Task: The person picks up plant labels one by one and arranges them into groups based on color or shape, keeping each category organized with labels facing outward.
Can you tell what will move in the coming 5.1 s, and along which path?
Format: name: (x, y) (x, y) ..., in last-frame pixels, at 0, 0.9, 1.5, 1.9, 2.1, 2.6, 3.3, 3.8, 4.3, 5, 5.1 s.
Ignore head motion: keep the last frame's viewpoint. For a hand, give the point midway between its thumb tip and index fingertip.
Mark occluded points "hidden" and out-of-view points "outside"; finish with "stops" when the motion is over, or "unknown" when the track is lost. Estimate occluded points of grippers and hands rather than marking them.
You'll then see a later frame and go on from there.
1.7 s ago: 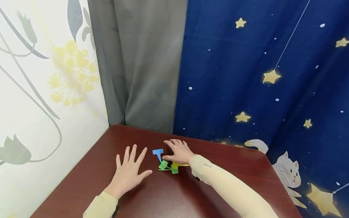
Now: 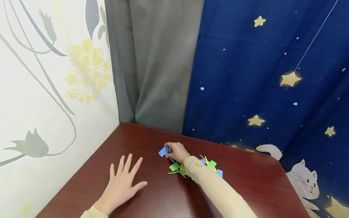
blue plant label: (165, 152) (165, 156) (155, 160) (144, 169) (141, 171) (132, 176) (129, 181) (128, 182) (130, 182) (133, 177) (133, 177)
left hand: (141, 170) (140, 173) (131, 184) (124, 191) (122, 193) (120, 193) (117, 190) (118, 186) (124, 186) stops
right hand: (161, 151) (164, 154) (155, 158) (144, 167) (140, 170) (132, 174) (129, 182) (129, 180) (148, 171) (169, 168) (172, 166)

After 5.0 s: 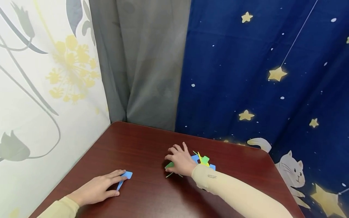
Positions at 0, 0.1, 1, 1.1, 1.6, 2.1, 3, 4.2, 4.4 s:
blue plant label: (195, 159) (195, 159) (195, 159) (195, 159) (195, 159) (194, 159) (197, 160) (198, 165) (196, 166)
right hand: (162, 165) (165, 164) (188, 155) (189, 156) (192, 161) (191, 161) (193, 159) (197, 165) (195, 166)

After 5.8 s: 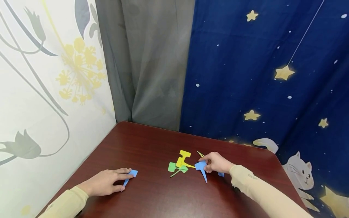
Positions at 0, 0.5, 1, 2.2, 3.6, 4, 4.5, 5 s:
blue plant label: (201, 167) (201, 165) (190, 163) (151, 167) (143, 177) stops
left hand: (126, 183) (126, 182) (126, 181) (125, 181) (127, 180) (131, 180) (138, 181) (140, 184)
right hand: (198, 166) (198, 165) (188, 164) (149, 167) (142, 177) (144, 172) (167, 164) (194, 163)

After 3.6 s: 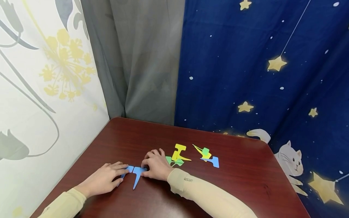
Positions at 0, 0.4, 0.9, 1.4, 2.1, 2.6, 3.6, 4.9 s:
blue plant label: (214, 162) (214, 162) (214, 162) (212, 161) (211, 160) (214, 162) (200, 156) (198, 159)
left hand: (122, 177) (127, 176) (134, 178) (136, 180) stops
right hand: (137, 173) (140, 168) (162, 159) (189, 156) (205, 163) (207, 162) (199, 160) (196, 162)

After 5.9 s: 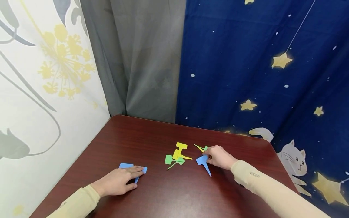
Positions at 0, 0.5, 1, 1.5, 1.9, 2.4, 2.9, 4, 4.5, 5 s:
blue plant label: (203, 162) (202, 157) (184, 158) (170, 161) (159, 165) (155, 170) stops
left hand: (137, 179) (137, 179) (137, 179) (137, 179) (137, 180) (136, 180) (137, 179) (137, 176) (144, 176) (149, 178)
right hand: (202, 159) (201, 156) (184, 157) (170, 161) (159, 165) (154, 169) (152, 171) (152, 170) (167, 156) (171, 159)

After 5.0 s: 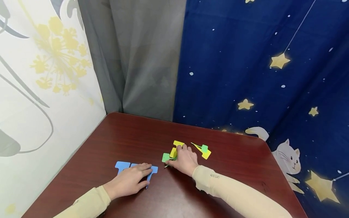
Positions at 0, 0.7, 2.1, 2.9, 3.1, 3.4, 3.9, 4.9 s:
green plant label: hidden (179, 160) (184, 161) (191, 162) (190, 161) (183, 163) (169, 168) (163, 171)
right hand: (168, 158) (172, 161) (180, 160) (188, 160) (187, 160) (181, 163) (167, 169) (162, 172)

